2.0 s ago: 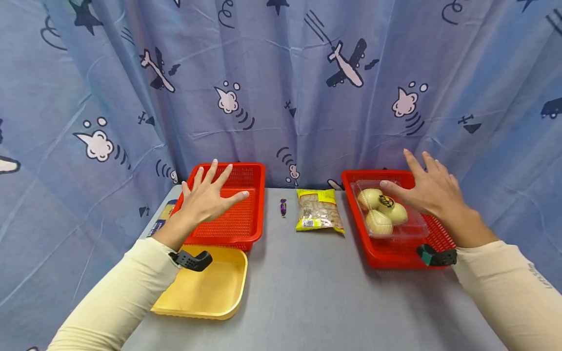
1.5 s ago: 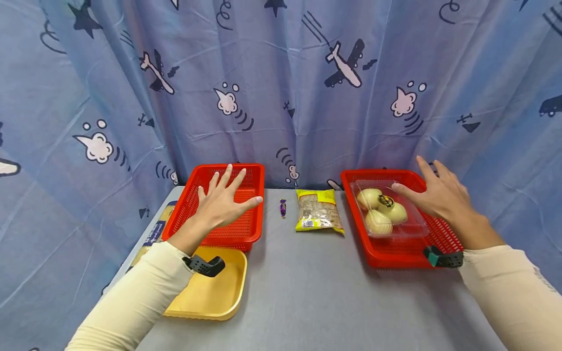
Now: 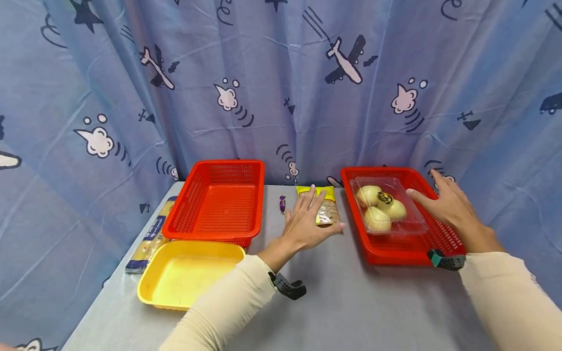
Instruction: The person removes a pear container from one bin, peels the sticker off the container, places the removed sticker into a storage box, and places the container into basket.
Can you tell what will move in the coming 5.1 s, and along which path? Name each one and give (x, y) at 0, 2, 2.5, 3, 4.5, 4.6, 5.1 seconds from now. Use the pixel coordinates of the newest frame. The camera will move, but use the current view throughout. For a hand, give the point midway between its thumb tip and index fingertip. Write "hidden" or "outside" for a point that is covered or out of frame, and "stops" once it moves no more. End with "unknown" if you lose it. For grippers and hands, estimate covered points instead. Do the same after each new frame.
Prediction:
clear plastic container of pears: (386, 207) (386, 207) (386, 207) (379, 205) (390, 193) (390, 193) (387, 188)
round black and yellow sticker: (385, 197) (385, 197) (385, 197) (385, 197) (394, 181) (394, 180) (391, 174)
left hand: (344, 205) (386, 230) stops
right hand: (432, 180) (416, 198) unknown

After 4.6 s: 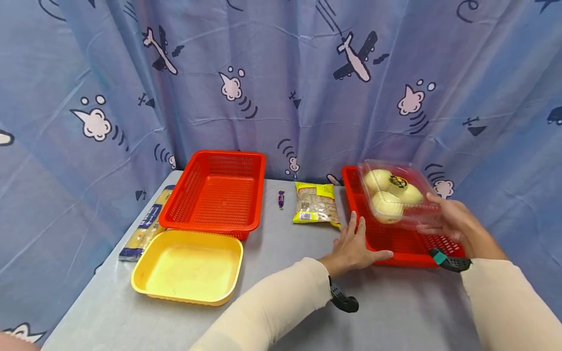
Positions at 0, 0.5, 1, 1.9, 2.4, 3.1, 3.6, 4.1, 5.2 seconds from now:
clear plastic container of pears: (398, 194) (396, 189) (380, 188) (332, 205) (318, 221) (307, 238) (305, 242) (304, 245) (304, 247)
round black and yellow sticker: (398, 181) (396, 175) (379, 173) (333, 193) (317, 209) (307, 228) (306, 232) (305, 235) (304, 236)
left hand: (386, 232) (380, 223) (362, 188) (313, 211) (297, 228) (289, 247) (288, 250) (288, 253) (287, 257)
right hand: (431, 196) (429, 191) (414, 189) (373, 221) (356, 239) (344, 256) (340, 259) (339, 262) (344, 254)

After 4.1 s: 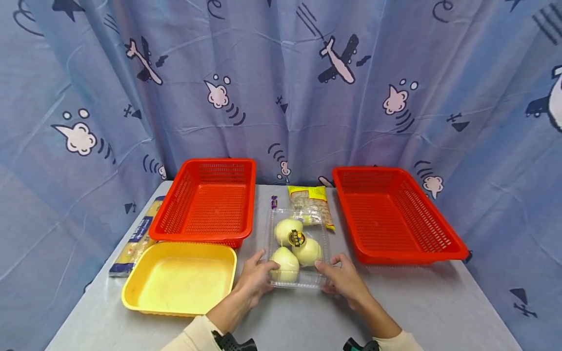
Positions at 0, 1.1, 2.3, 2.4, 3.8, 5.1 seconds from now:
right hand: (332, 263) (336, 255) (311, 219) (308, 220) (299, 230) (308, 232)

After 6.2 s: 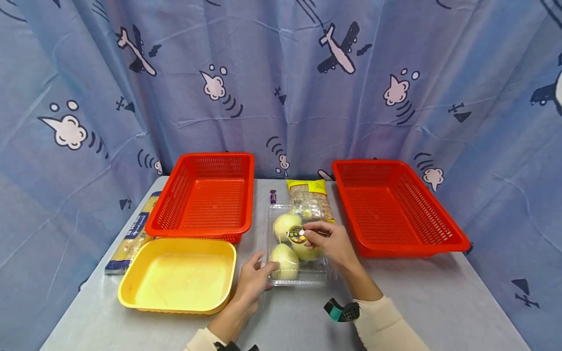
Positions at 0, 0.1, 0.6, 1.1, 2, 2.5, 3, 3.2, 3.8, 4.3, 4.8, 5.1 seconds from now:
left hand: (280, 257) (280, 256) (277, 253) (275, 245) (257, 251) (229, 251) (211, 253) (201, 255) (172, 259) (154, 261) (149, 265) (150, 269)

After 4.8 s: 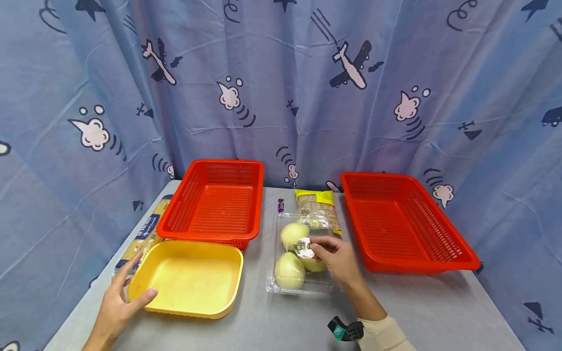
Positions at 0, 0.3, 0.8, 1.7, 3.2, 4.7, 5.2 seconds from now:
round black and yellow sticker: (305, 248) (304, 247) (303, 242) (275, 228) (196, 258) (187, 284) (187, 284)
left hand: (159, 265) (160, 269) (164, 277) stops
right hand: (319, 244) (320, 243) (321, 238) (295, 230) (214, 259) (205, 281) (206, 280)

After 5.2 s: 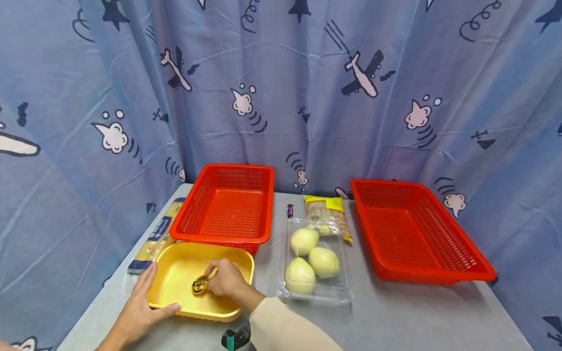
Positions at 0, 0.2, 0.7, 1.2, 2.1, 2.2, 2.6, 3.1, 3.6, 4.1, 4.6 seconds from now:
right hand: (217, 282) (218, 283) (218, 283) (216, 274) (228, 286) (231, 288) (240, 295) (262, 289) (301, 265) (329, 255) (353, 244)

